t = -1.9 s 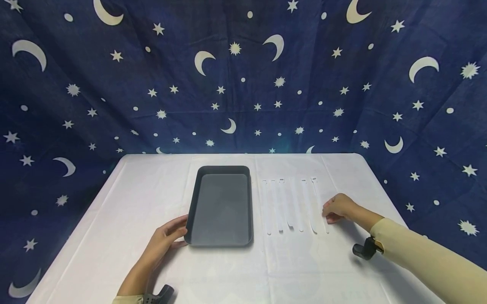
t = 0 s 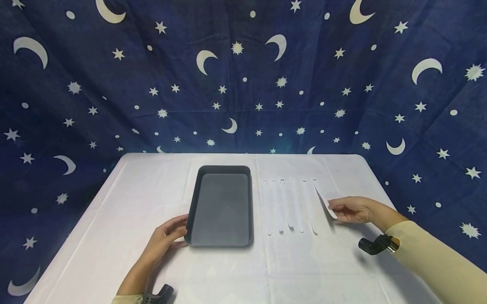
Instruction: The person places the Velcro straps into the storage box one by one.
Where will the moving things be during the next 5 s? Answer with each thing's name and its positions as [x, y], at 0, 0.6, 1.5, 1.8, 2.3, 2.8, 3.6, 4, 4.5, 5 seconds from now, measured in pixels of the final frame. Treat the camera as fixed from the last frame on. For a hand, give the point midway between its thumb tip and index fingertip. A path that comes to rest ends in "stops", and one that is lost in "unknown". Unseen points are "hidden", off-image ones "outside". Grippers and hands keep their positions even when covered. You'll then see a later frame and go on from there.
white Velcro strap: [324, 200] [326, 200] [329, 196] [327, 195] [319, 197] [309, 198] [294, 208] [283, 207] [271, 201] [256, 200]
right hand: [331, 207] [332, 206] [336, 203] [334, 203] [324, 207] [314, 209] [299, 219] [289, 217] [275, 213] [260, 211]

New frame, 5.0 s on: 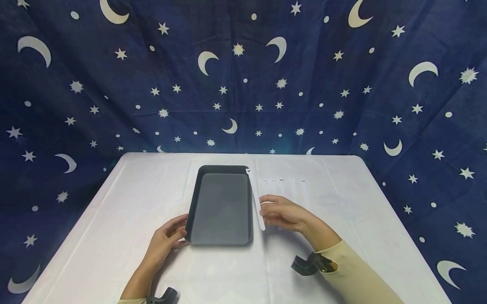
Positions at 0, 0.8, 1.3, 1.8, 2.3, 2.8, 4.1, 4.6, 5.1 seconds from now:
white Velcro strap: [256, 198] [236, 197] [227, 200] [217, 203] [209, 203] [205, 206] [200, 208] stops
right hand: [260, 209] [239, 209] [229, 212] [218, 214] [210, 214] [206, 216] [200, 218] [205, 217] [253, 183]

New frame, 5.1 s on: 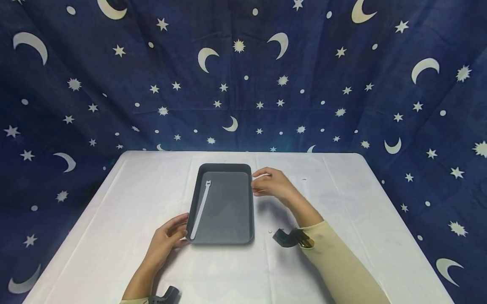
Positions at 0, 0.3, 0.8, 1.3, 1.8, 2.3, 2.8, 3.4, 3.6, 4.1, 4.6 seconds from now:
white Velcro strap: [309, 203] [309, 203] [309, 203] [309, 203] [309, 206] [308, 205] [309, 205] [310, 203] [310, 202] [309, 198] [309, 191]
right hand: [254, 182] [294, 182] [316, 207] [318, 215] [317, 217] [316, 217] [316, 214] [316, 214] [316, 213] [316, 209] [313, 204]

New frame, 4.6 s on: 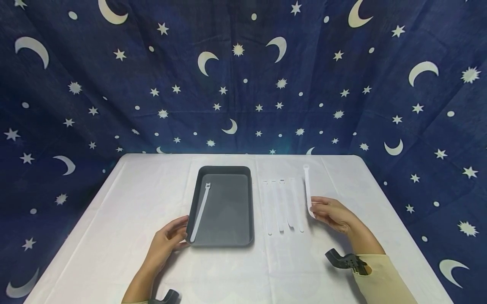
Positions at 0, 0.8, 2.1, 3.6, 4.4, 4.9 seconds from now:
white Velcro strap: [308, 192] [295, 187] [257, 191] [223, 196] [215, 206] [212, 208]
right hand: [312, 205] [299, 198] [261, 202] [225, 210] [217, 219] [214, 220]

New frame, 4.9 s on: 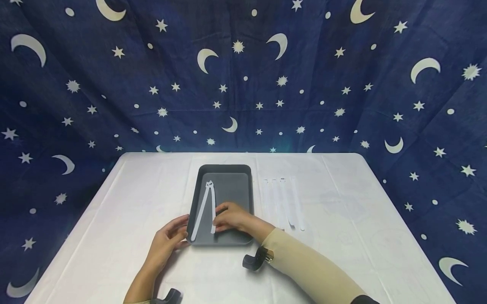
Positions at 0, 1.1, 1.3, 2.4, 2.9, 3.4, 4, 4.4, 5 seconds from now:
right hand: [215, 219] [211, 221] [212, 220] [304, 209] [306, 214] [304, 218] [304, 214] [305, 212] [305, 208]

